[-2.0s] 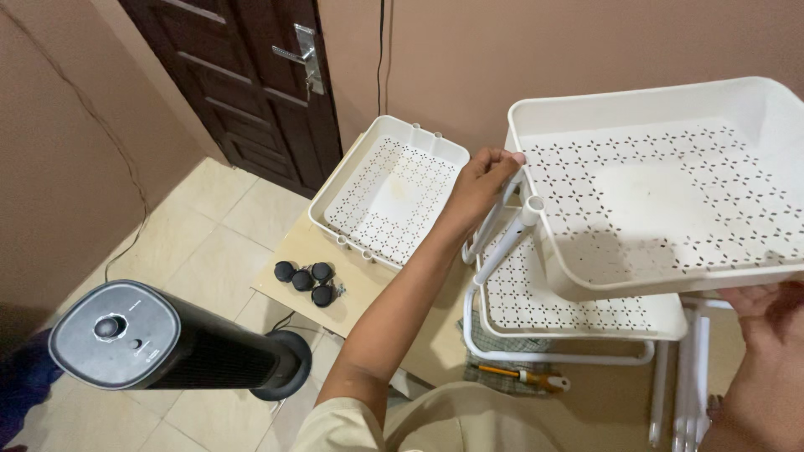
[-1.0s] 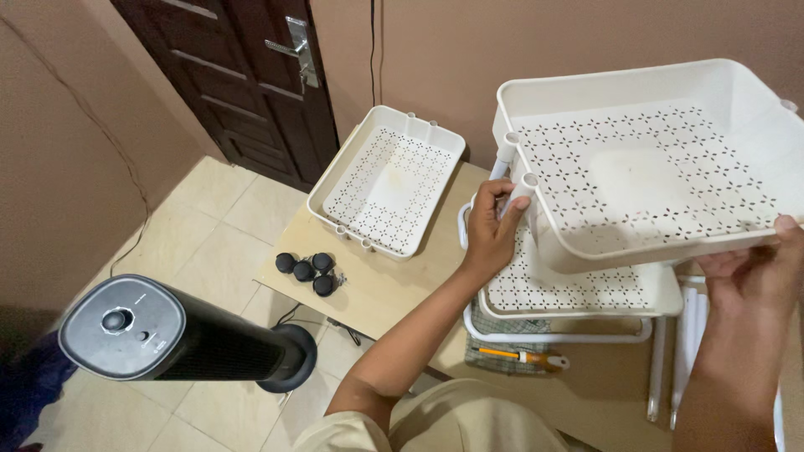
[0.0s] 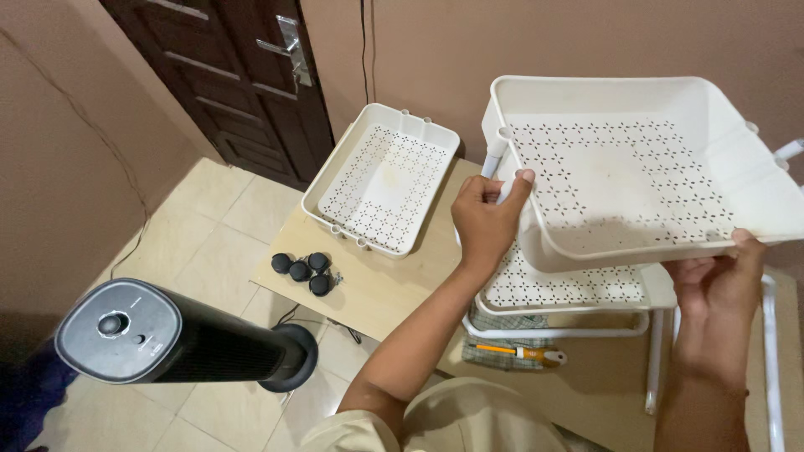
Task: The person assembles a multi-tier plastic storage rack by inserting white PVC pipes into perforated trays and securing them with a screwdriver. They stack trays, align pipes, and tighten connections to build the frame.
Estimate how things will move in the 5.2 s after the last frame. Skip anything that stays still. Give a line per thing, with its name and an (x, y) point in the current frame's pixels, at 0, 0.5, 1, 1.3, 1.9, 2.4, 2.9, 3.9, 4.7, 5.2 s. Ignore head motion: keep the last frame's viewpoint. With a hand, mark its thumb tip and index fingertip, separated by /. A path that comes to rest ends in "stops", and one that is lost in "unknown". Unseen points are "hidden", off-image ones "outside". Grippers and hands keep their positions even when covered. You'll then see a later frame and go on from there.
white perforated plastic tray: (631, 175) (645, 153) (644, 153) (644, 153) (633, 154) (639, 156) (638, 157) (623, 162) (638, 179) (647, 180)
left hand: (529, 178)/(505, 200) (518, 180)/(511, 183) (508, 121)/(498, 143) (510, 121)/(496, 144) (508, 117)/(484, 130) (584, 133)/(545, 90) (586, 140)/(542, 92) (579, 158)/(554, 112) (541, 129)/(516, 96) (490, 247)/(479, 211)
right hand: (733, 228)/(709, 224) (782, 215)/(742, 201) (781, 205)/(744, 195) (779, 203)/(749, 190) (750, 207)/(723, 198) (757, 211)/(733, 193) (750, 191)/(711, 175) (730, 221)/(705, 207) outside (668, 300)/(671, 299)

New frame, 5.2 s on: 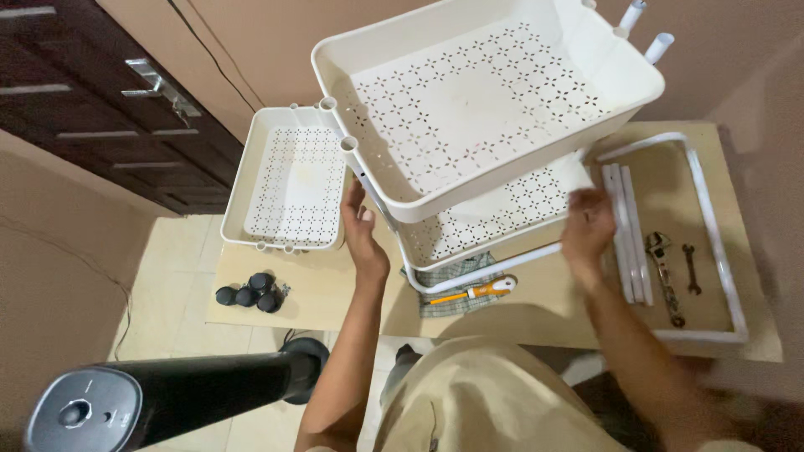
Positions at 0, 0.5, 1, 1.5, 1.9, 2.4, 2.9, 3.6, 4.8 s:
white perforated plastic tray: (475, 100) (475, 100) (475, 100) (475, 100) (475, 100) (482, 99) (488, 83) (502, 72) (504, 119)
white rack base with tray and pipes: (487, 213) (492, 215) (494, 214) (486, 207) (489, 208) (494, 211) (494, 201) (496, 213) (427, 210)
orange and white screwdriver: (474, 293) (471, 294) (632, 246) (641, 249) (648, 247) (648, 263) stops
green checkered cloth: (457, 286) (457, 286) (457, 286) (457, 286) (457, 286) (457, 286) (457, 286) (457, 286) (451, 302)
left hand: (369, 213)/(354, 181) (415, 238)/(382, 215) (418, 254)/(392, 233) (431, 257)/(395, 241) (435, 264)/(399, 250) (449, 292)/(408, 265) (431, 277)/(407, 259) (386, 247)/(383, 240) (427, 353)/(420, 314)
right hand: (573, 197)/(575, 195) (490, 297)/(482, 285) (629, 278)/(639, 269) (648, 269)/(652, 271) (653, 272)/(660, 267) (609, 122)/(622, 97) (588, 89)/(594, 66) (628, 115)/(658, 80) (487, 232)/(538, 233)

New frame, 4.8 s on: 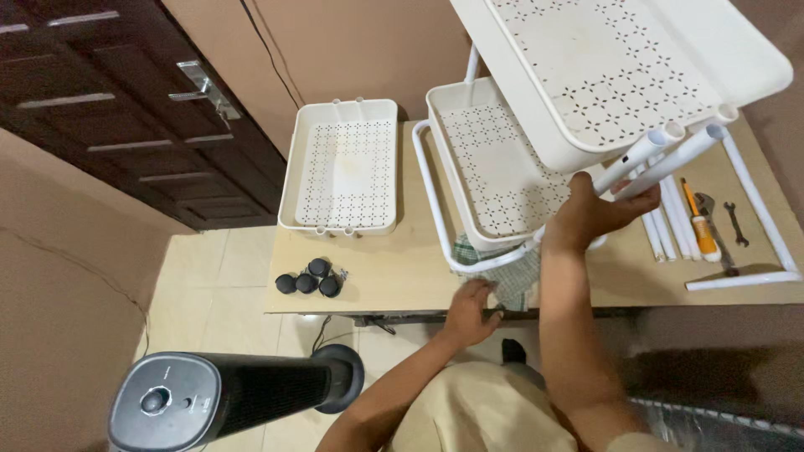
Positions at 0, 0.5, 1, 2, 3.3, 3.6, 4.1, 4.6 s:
white perforated plastic tray: (616, 56) (578, 80) (559, 103) (555, 105) (561, 73) (566, 73) (564, 81) (560, 81)
white rack base with tray and pipes: (509, 169) (494, 189) (484, 210) (508, 228) (523, 217) (521, 216) (520, 221) (518, 224)
green checkered cloth: (509, 276) (508, 290) (542, 294) stops
left hand: (502, 320)/(490, 283) (490, 318)/(486, 296) (452, 295)/(459, 282) (438, 267)/(429, 249) (583, 239)/(547, 212) (593, 233)/(562, 227) (575, 235)/(541, 226) (545, 245)/(532, 198)
right hand: (584, 177)/(638, 172) (560, 196)/(618, 195) (533, 220)/(596, 221) (615, 249)/(641, 227) (627, 196)/(629, 146) (671, 169)/(641, 157) (639, 188)/(618, 174) (644, 189)/(626, 179)

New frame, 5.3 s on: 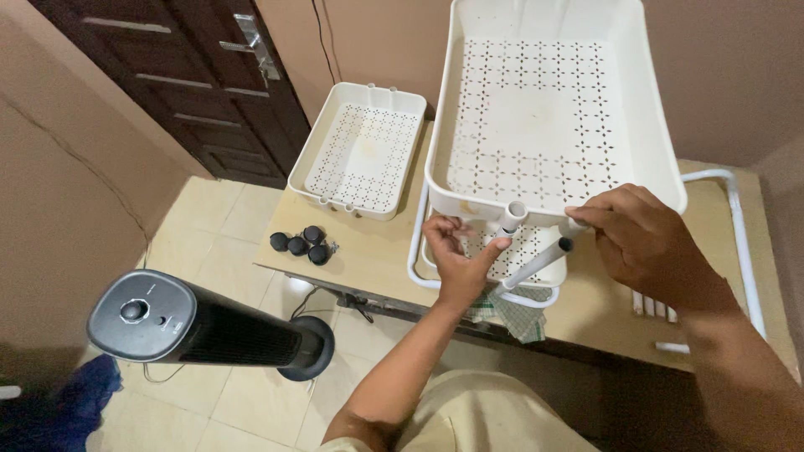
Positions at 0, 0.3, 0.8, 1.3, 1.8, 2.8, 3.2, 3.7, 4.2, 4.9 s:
white perforated plastic tray: (546, 116) (547, 114) (545, 109) (550, 116) (548, 114) (549, 115) (548, 118) (553, 118) (558, 118) (570, 122)
white rack base with tray and pipes: (492, 239) (494, 238) (495, 238) (496, 243) (498, 242) (504, 240) (506, 242) (507, 244) (509, 245) (501, 249)
left hand: (503, 240)/(451, 214) (502, 240)/(472, 187) (503, 239)/(479, 200) (507, 241)/(480, 208) (508, 241)/(487, 205) (508, 244)/(489, 210) (508, 243)/(488, 206) (511, 242)/(491, 204) (511, 242)/(496, 206) (543, 265)/(571, 192)
right hand: (595, 226)/(577, 214) (588, 224)/(572, 214) (588, 224)/(571, 208) (588, 226)/(571, 215) (559, 253)/(571, 216) (550, 251)/(570, 219) (552, 252)/(564, 219) (548, 238)/(576, 209) (529, 247)/(527, 247) (522, 245)/(520, 244)

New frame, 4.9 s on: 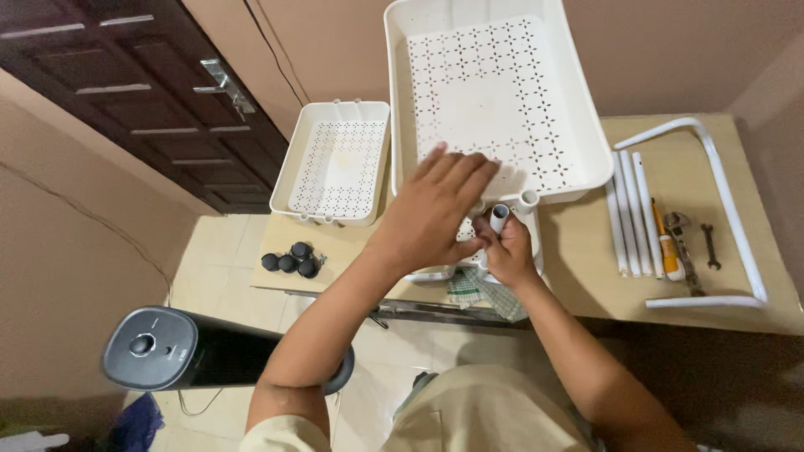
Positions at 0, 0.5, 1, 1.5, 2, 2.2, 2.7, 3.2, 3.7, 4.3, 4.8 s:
white perforated plastic tray: (490, 98) (497, 95) (502, 92) (495, 101) (494, 107) (495, 109) (494, 112) (493, 113) (497, 113) (484, 118) (477, 121)
white rack base with tray and pipes: (470, 231) (478, 230) (491, 229) (492, 233) (487, 232) (491, 237) (493, 238) (493, 241) (484, 242) (476, 243) (474, 243)
left hand: (481, 237)/(489, 163) (465, 206)/(497, 181) (462, 210)/(501, 167) (518, 226)/(502, 194) (517, 225)/(508, 201) (519, 224)/(504, 201) (518, 221)/(513, 185) (515, 224)/(521, 182) (502, 221)/(532, 172) (465, 237)/(453, 192) (467, 228)/(454, 204)
right hand: (479, 223)/(479, 223) (476, 225)/(481, 231) (476, 224)/(480, 231) (480, 220)/(476, 225) (482, 219)/(483, 226) (485, 216)/(484, 222) (479, 210)/(488, 216) (477, 211)/(487, 217) (490, 211)/(487, 221) (488, 208)/(497, 223) (491, 207)/(497, 218)

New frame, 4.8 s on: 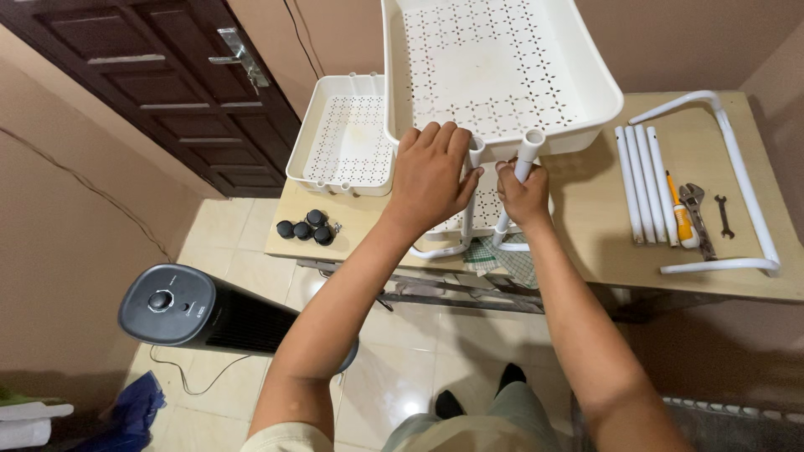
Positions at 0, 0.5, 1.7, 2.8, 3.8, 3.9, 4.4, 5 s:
white perforated plastic tray: (490, 60) (488, 60) (486, 58) (482, 49) (497, 47) (496, 44) (496, 41) (488, 44)
left hand: (478, 171)/(465, 144) (483, 170)/(460, 144) (477, 159)/(455, 138) (473, 169)/(470, 118) (534, 160)/(520, 130) (534, 156)/(520, 129) (534, 152)/(522, 128) (529, 153)/(519, 120)
right hand: (499, 165)/(505, 176) (498, 165)/(504, 173) (461, 165)/(454, 182) (495, 217)/(518, 203) (527, 171)/(557, 119) (525, 170)/(557, 120) (521, 165)/(559, 124) (520, 166)/(560, 128)

